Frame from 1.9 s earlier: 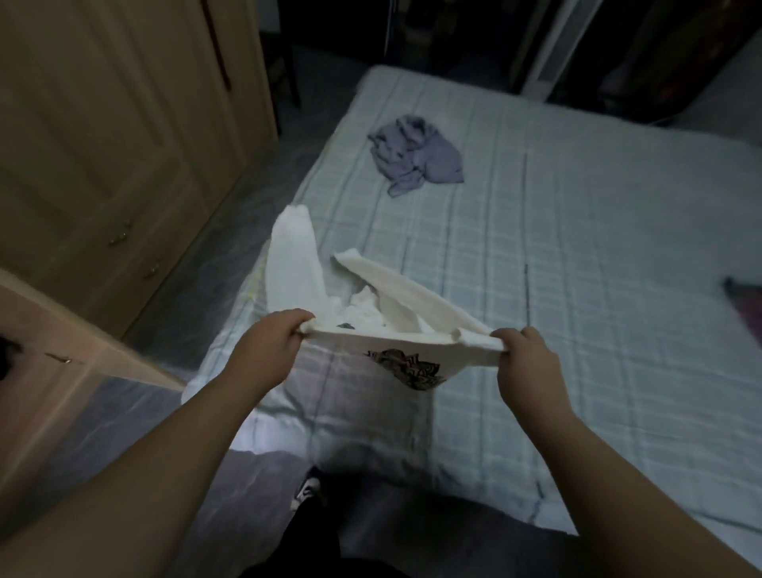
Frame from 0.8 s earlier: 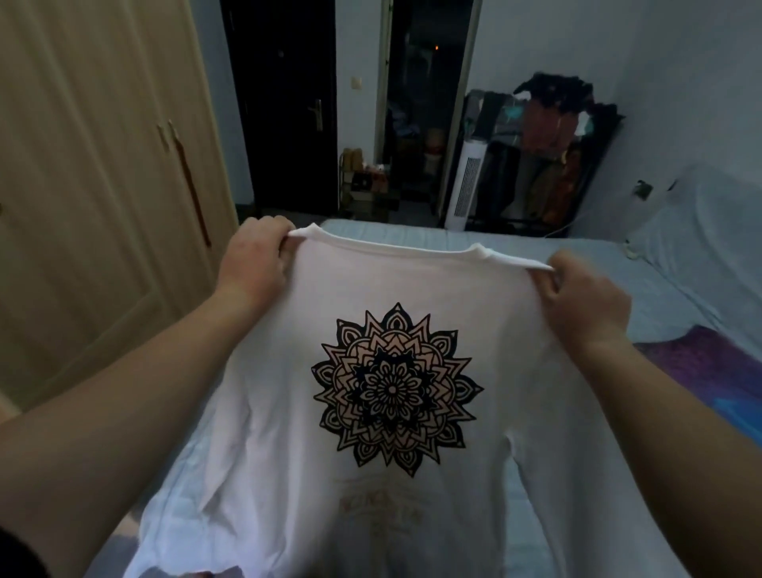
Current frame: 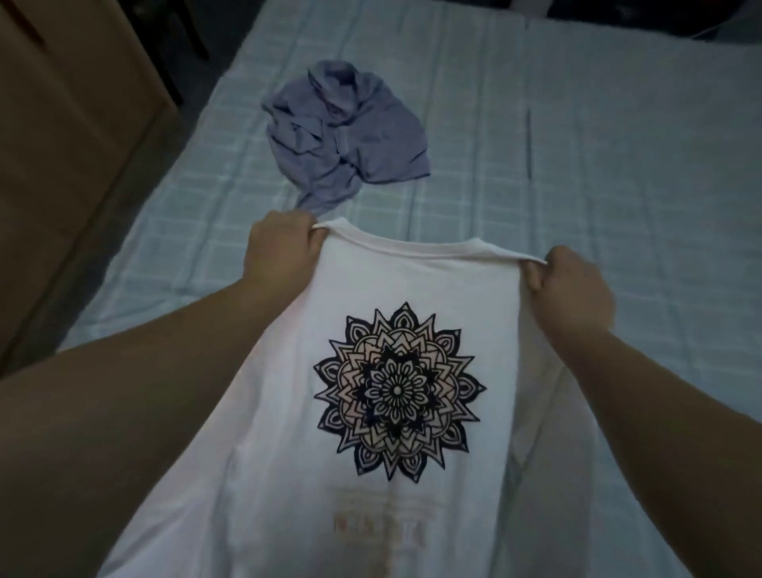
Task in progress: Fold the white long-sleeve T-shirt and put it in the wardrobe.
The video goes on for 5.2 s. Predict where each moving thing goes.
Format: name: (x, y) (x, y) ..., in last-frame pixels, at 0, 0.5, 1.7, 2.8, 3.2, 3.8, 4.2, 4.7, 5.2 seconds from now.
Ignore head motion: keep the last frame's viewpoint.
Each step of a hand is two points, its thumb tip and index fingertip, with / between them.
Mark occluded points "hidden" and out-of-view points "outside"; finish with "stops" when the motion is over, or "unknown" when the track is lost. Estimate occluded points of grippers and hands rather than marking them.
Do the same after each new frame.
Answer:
white long-sleeve T-shirt: (387, 459) (391, 434) (374, 496) (389, 532) (396, 537) (491, 548) (529, 546) (617, 555) (608, 539)
left hand: (318, 229)/(304, 238) (334, 255)/(323, 256) outside outside outside (660, 542)/(669, 483) (714, 527)/(704, 516) outside/(756, 500) (753, 497)/(757, 474)
right hand: (534, 259)/(550, 274) (488, 280)/(504, 279) outside outside outside outside outside outside outside

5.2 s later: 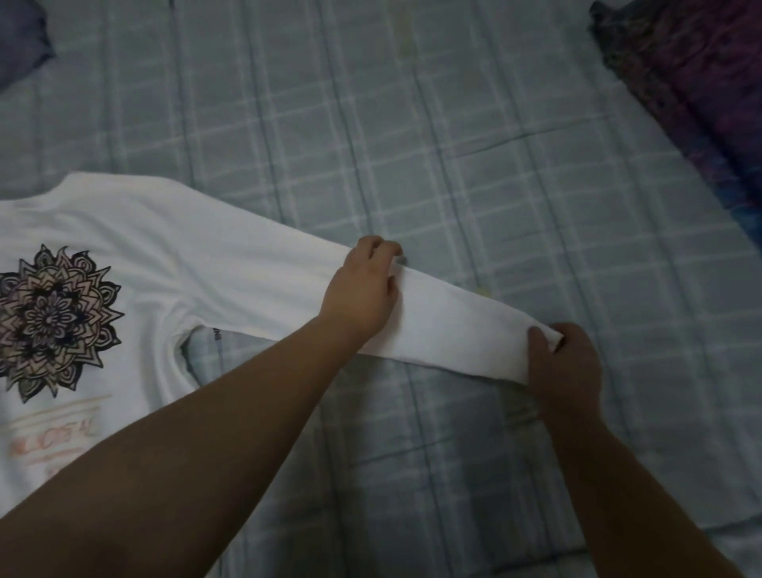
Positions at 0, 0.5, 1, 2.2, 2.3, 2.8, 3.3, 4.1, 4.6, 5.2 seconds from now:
white long-sleeve T-shirt: (71, 381) outside outside outside outside outside outside outside outside outside
left hand: (389, 283)/(398, 258) (109, 283)/(117, 267) outside outside outside outside outside outside outside (32, 241)/(18, 224)
right hand: (535, 329)/(542, 333) (164, 230)/(174, 247) outside outside outside outside outside outside outside (83, 349)/(99, 291)

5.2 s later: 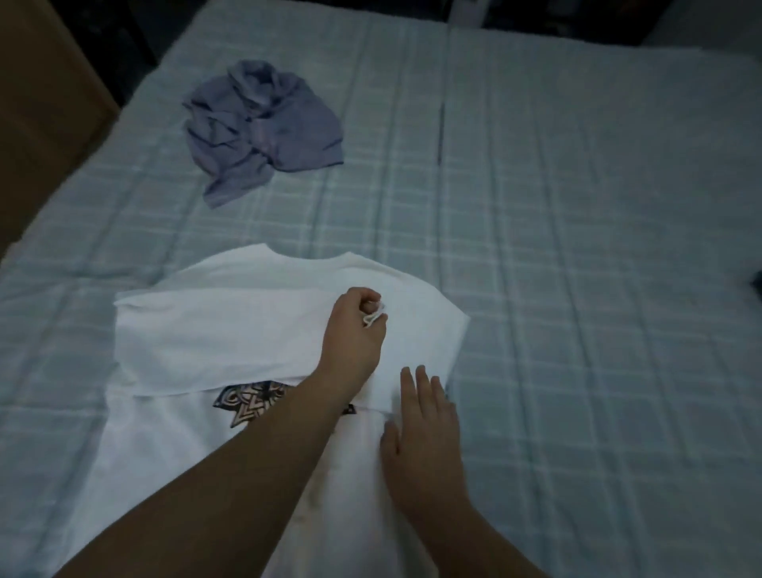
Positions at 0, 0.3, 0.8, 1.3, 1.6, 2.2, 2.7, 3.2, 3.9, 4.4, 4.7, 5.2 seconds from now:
white long-sleeve T-shirt: (256, 399) (283, 428) (278, 471) (259, 486) (230, 535) outside (173, 555) (278, 426) (284, 427) (263, 419) (310, 419) (307, 439)
left hand: (381, 316)/(379, 301) (432, 368)/(426, 350) outside/(203, 564) outside outside outside outside (154, 330)/(165, 329) (204, 370)/(202, 337) (330, 402)/(350, 368) (420, 387)/(450, 370) (415, 370)/(421, 366)
right hand: (393, 424)/(406, 372) (421, 466)/(430, 409) outside/(379, 563) outside outside outside (467, 505)/(461, 492) (409, 335)/(408, 329) (370, 374)/(384, 343) (435, 452)/(467, 425) (436, 481)/(462, 474) (414, 494)/(428, 500)

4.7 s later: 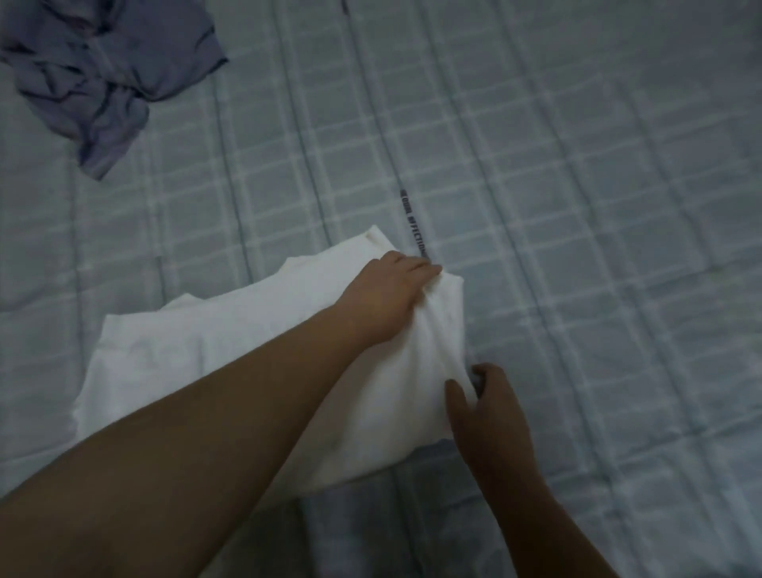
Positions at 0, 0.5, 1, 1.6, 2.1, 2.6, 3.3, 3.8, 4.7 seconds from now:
white long-sleeve T-shirt: (298, 369) (296, 393) (122, 434) (115, 434) (156, 417) (169, 419) (100, 575) (119, 462) (119, 376)
left hand: (405, 295)/(432, 264) (389, 281)/(396, 273) (49, 360)/(72, 351) (62, 445)/(85, 391) (129, 461)/(125, 415) (91, 454)/(117, 430) outside (19, 488)/outside (30, 387)/(39, 345)
right hand: (449, 382)/(475, 364) (426, 405)/(443, 406) (50, 538)/(67, 470) (115, 498)/(121, 471) (196, 475)/(204, 426) (229, 401)/(241, 403) (198, 492)/(186, 441) (158, 430)/(214, 337) (166, 326)/(175, 276)

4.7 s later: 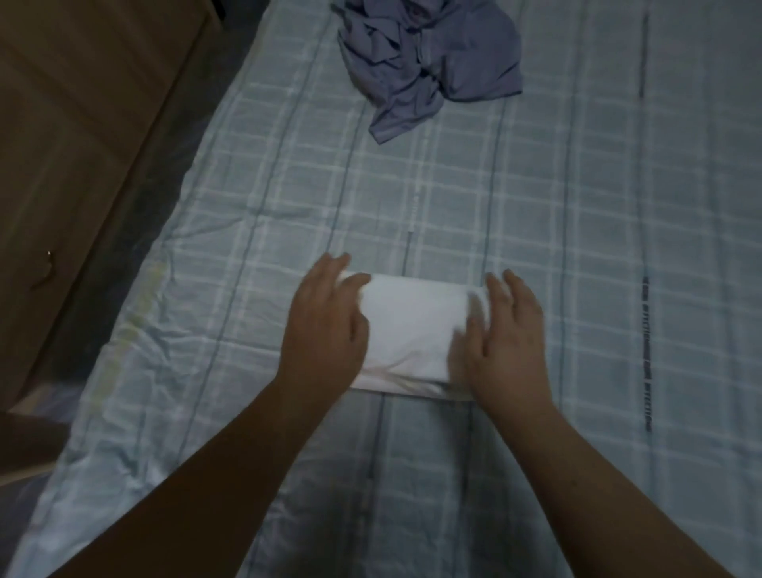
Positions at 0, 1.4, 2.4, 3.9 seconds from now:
white long-sleeve T-shirt: (413, 334) (399, 364) hidden hidden
left hand: (352, 310)/(365, 278) (326, 353)/(273, 316) unknown
right hand: (477, 315)/(495, 276) (485, 368)/(508, 312) unknown

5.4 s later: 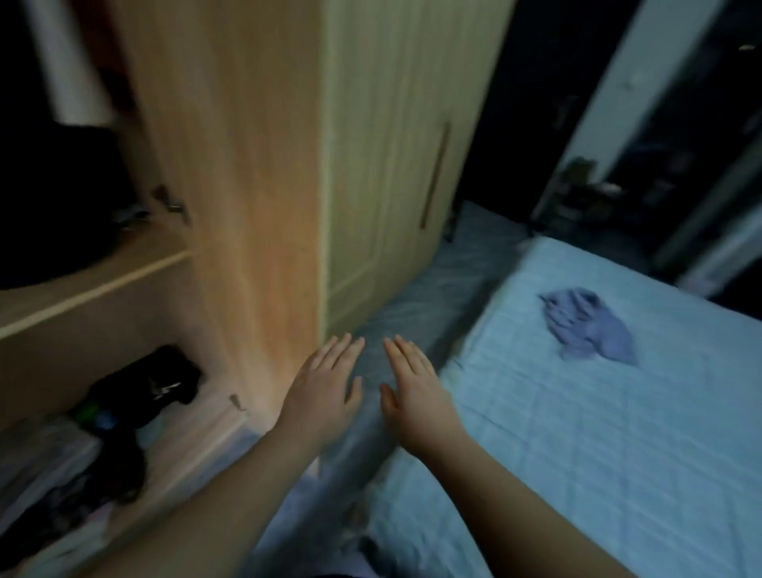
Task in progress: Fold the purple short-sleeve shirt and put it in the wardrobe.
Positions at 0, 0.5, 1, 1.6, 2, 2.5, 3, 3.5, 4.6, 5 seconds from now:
purple short-sleeve shirt: (586, 325) (586, 325) (586, 325) (582, 322) (580, 327) (564, 381) (599, 439) (575, 390) (606, 402) (690, 443)
left hand: (357, 378)/(359, 343) (537, 368)/(535, 343) (547, 351)/(544, 339) (546, 355)/(547, 343) (547, 364)/(553, 347) (533, 409)/(536, 412) (557, 420)/(561, 424) (650, 341)/(631, 343) (558, 371)/(574, 357) (621, 424)/(617, 383)
right hand: (386, 389)/(389, 343) (588, 402)/(605, 368) (596, 384)/(604, 369) (556, 352)/(563, 345) (564, 372)/(560, 362) (561, 445)/(553, 431) (661, 436)/(652, 430) (678, 365)/(678, 337) (706, 371)/(685, 361) outside

